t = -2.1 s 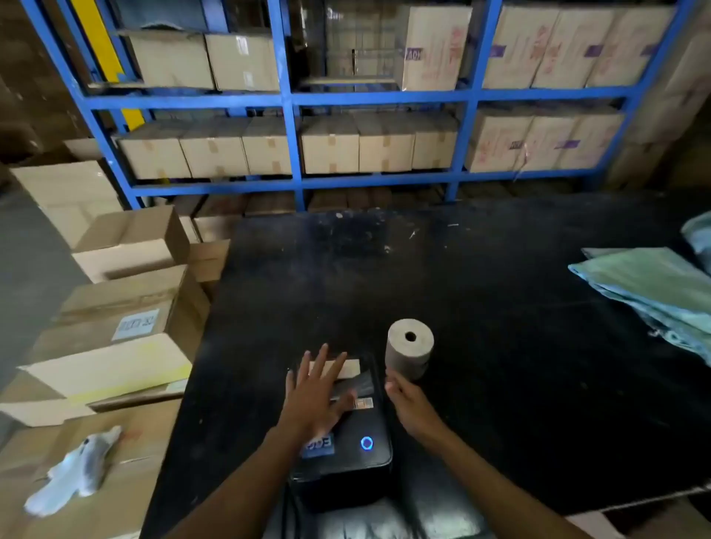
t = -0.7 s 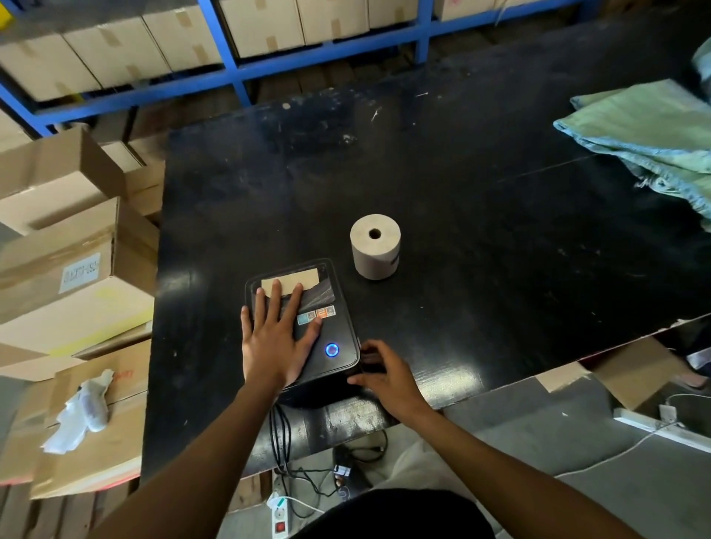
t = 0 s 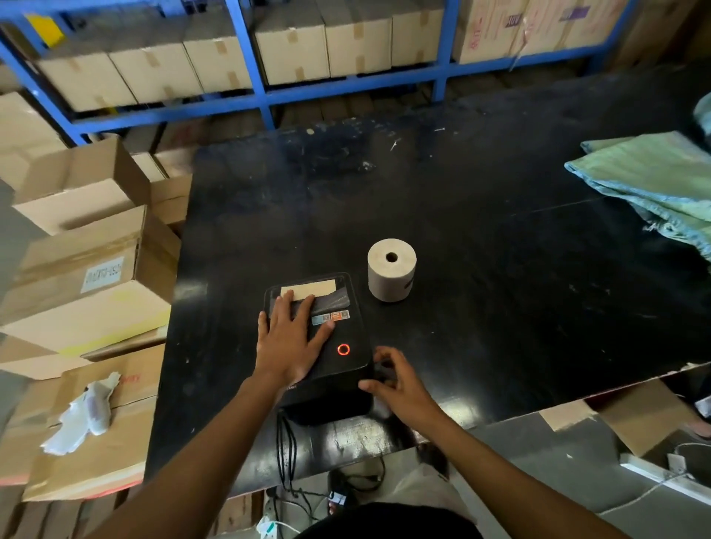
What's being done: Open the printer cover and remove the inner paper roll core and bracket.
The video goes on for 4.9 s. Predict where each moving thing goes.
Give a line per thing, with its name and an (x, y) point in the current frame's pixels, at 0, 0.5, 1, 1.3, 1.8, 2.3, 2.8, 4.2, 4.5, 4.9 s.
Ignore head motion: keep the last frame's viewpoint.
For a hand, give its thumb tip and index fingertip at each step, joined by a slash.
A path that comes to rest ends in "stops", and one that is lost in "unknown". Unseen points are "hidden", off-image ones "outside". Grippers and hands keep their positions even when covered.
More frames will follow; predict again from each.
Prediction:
black label printer with hinged cover: (318, 331) (300, 268) (297, 247) stops
brown cardboard core: hidden (310, 326) (310, 326) (310, 326) (313, 325) (312, 318) (341, 298) (485, 298) (484, 294) (460, 301)
black spindle bracket: hidden (339, 321) (339, 321) (339, 321) (342, 320) (340, 312) (369, 285) (481, 304) (499, 295) (492, 294)
flat black bracket end plate: hidden hidden hidden hidden (283, 331) (282, 326) (316, 322) (442, 321) (448, 329) (448, 329)
left hand: (329, 319)/(311, 295) (267, 272)/(242, 241) (272, 275)/(249, 256) (274, 284)/(247, 258) (282, 344)/(279, 326) (283, 335)/(287, 324) (313, 300)/(314, 300) (445, 310)/(422, 316) (466, 298)/(454, 293) (445, 315)/(442, 304)
right hand: (359, 384)/(369, 359) (351, 250)/(348, 265) (340, 247)/(354, 236) (337, 252)/(351, 237) (347, 334)/(357, 312) (337, 330)/(343, 301) (368, 290)/(370, 275) (506, 293)/(507, 284) (501, 291)/(501, 282) (520, 282)/(518, 275)

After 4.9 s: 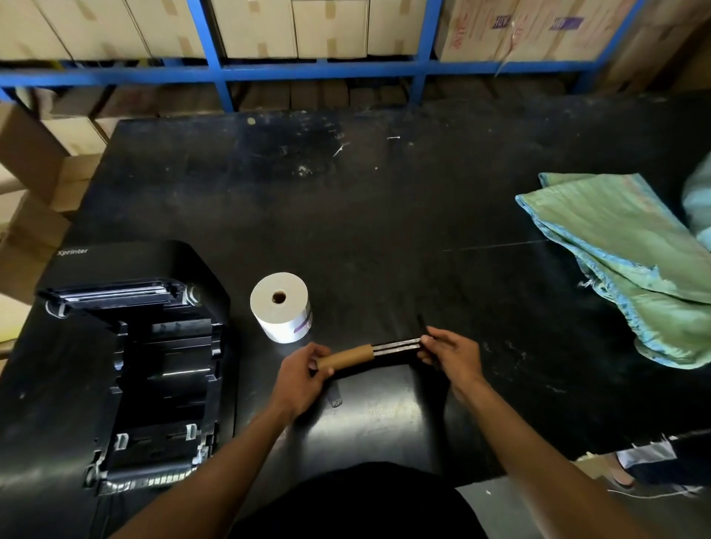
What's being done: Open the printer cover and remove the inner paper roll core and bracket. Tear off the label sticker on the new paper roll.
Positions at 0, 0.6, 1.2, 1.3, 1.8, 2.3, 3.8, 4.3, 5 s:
white paper roll: (281, 308) (281, 308) (281, 308) (281, 308) (288, 298) (285, 303) (274, 325) (238, 342) (226, 358)
brown cardboard core: (345, 359) (350, 368) (354, 369) (353, 370) (353, 379) stops
black spindle bracket: (394, 347) (400, 354) (390, 366) (390, 366) (379, 360) stops
purple label sticker: hidden (302, 324) (302, 324) (302, 324) hidden hidden (265, 328) (225, 357) (209, 382)
left hand: (330, 371)/(330, 358) (353, 379)/(340, 375) (357, 371)/(343, 385) (352, 360)/(341, 375) (314, 306)/(295, 291) (310, 307)/(280, 274) (242, 310)/(242, 299) (206, 334)/(192, 312) (190, 355)/(179, 322)
right hand: (422, 340)/(425, 330) (409, 366)/(421, 367) (405, 371)/(413, 395) (411, 366)/(423, 387) (348, 342)/(352, 331) (306, 339)/(305, 310) (279, 310)/(280, 278) (236, 341)/(230, 324) (219, 352)/(219, 351)

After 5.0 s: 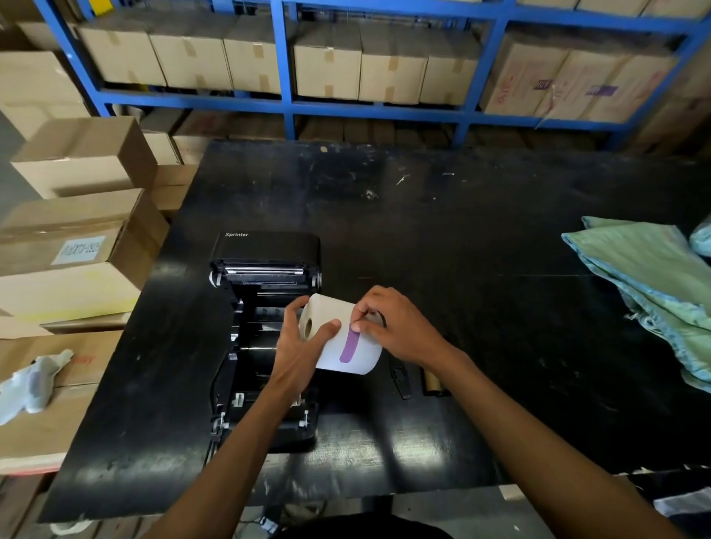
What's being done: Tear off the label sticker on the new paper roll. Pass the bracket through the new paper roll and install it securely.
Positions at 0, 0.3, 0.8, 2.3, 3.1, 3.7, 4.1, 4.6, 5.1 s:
white paper roll: (342, 335) (342, 337) (339, 339) (329, 357) (334, 361) (355, 358) (358, 359) (361, 331) (351, 324)
black spindle bracket: (455, 358) (455, 358) (455, 358) (455, 358) (455, 358) (451, 359) (460, 365) (454, 313) (446, 313)
purple label sticker: (350, 345) (351, 347) (351, 345) (364, 367) hidden hidden hidden hidden (361, 363)
left hand: (336, 321)/(315, 299) (337, 324)/(315, 304) (335, 321)/(315, 310) (326, 341)/(300, 322) (331, 343)/(308, 325) (352, 339)/(334, 322) (348, 336)/(343, 333) (343, 312)/(351, 314) (332, 305)/(344, 311)
right hand: (354, 324)/(353, 323) (355, 331)/(352, 323) (366, 333)/(364, 332) (368, 358)/(362, 358) (379, 345)/(370, 340) (437, 379)/(441, 350) (458, 390)/(454, 378) (475, 314)/(464, 313) (469, 310)/(459, 315)

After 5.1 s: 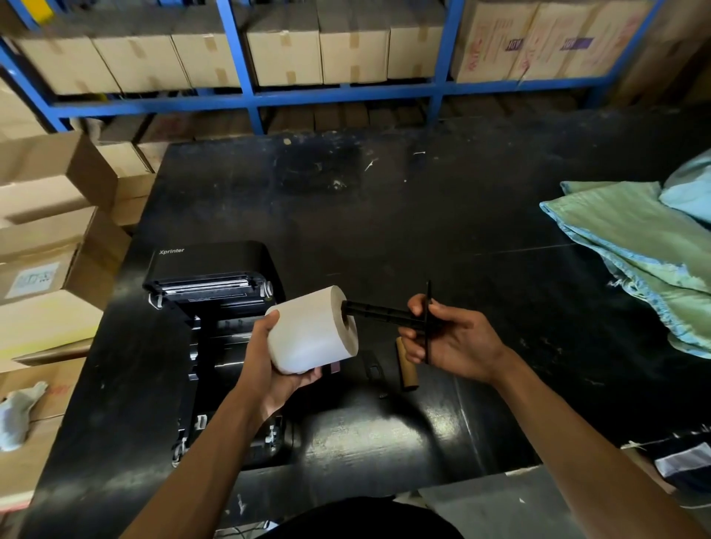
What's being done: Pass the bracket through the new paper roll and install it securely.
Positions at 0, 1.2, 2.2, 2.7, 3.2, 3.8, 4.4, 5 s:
white paper roll: (312, 330) (352, 327) (382, 307) (409, 317) (427, 329) (419, 330) (371, 333) (323, 360)
black spindle bracket: (391, 316) (391, 322) (417, 285) (375, 315) (393, 328) (385, 329) (334, 338) (315, 343)
flat black bracket end plate: (374, 371) (374, 371) (374, 371) (374, 371) (378, 377) (368, 329) (327, 334) (283, 365)
left hand: (281, 315)/(299, 318) (331, 311)/(343, 314) (366, 293)/(356, 293) (348, 300)/(356, 305) (385, 373)/(361, 362) (369, 342)/(364, 329) (326, 348)/(325, 335) (281, 377)/(282, 362)
right hand: (420, 308)/(411, 314) (391, 313)/(385, 300) (402, 285)/(399, 272) (429, 299)/(421, 298) (448, 310)/(436, 310) (437, 311)/(427, 311) (387, 313)/(384, 305) (339, 341)/(343, 322)

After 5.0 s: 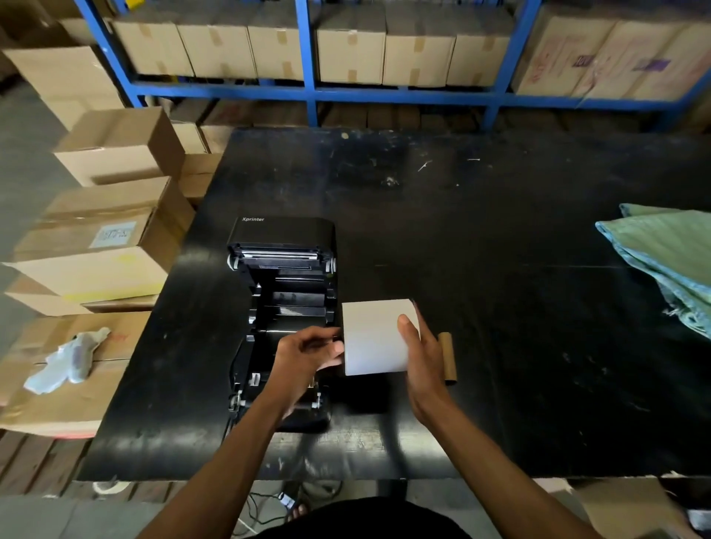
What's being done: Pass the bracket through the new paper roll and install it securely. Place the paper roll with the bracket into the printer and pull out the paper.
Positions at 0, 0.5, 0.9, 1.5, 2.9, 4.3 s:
white paper roll: (379, 337) (326, 340) (272, 338) (237, 339) (285, 328) (285, 324)
black spindle bracket: (374, 320) (362, 321) (308, 323) (266, 317) hidden hidden
flat black bracket end plate: (341, 336) (283, 343) hidden hidden hidden hidden
left hand: (339, 346)/(340, 333) (280, 329)/(303, 333) (243, 323)/(263, 330) (222, 335)/(229, 334) (274, 328)/(261, 316) (275, 327)/(259, 313)
right hand: (397, 321)/(399, 306) (339, 327)/(359, 301) (277, 332)/(307, 296) (234, 336)/(262, 295) (296, 338)/(321, 311) (293, 336)/(302, 313)

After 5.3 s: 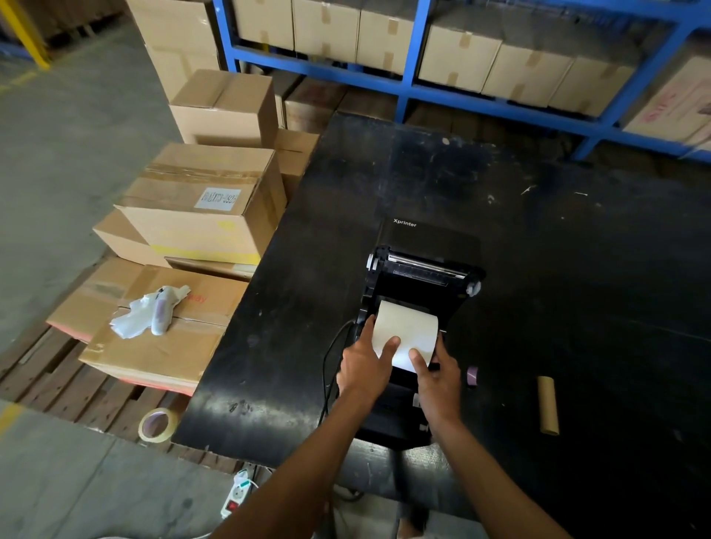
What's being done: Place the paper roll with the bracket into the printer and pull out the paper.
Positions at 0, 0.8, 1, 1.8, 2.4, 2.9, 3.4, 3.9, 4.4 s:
left hand: (396, 333)/(371, 311) (338, 342)/(372, 321) (354, 342)/(374, 318) (384, 357)/(371, 325) (381, 350)/(370, 326) (381, 353)/(373, 328) (383, 351)/(374, 330) (380, 346)/(376, 332) (377, 344)/(375, 335)
right hand: (410, 350)/(421, 329) (410, 356)/(420, 335) (410, 356)/(416, 343) (411, 361)/(421, 340) (411, 356)/(417, 337) (410, 372)/(440, 342) (414, 386)/(415, 364) (419, 387)/(418, 351) (425, 370)/(420, 357)

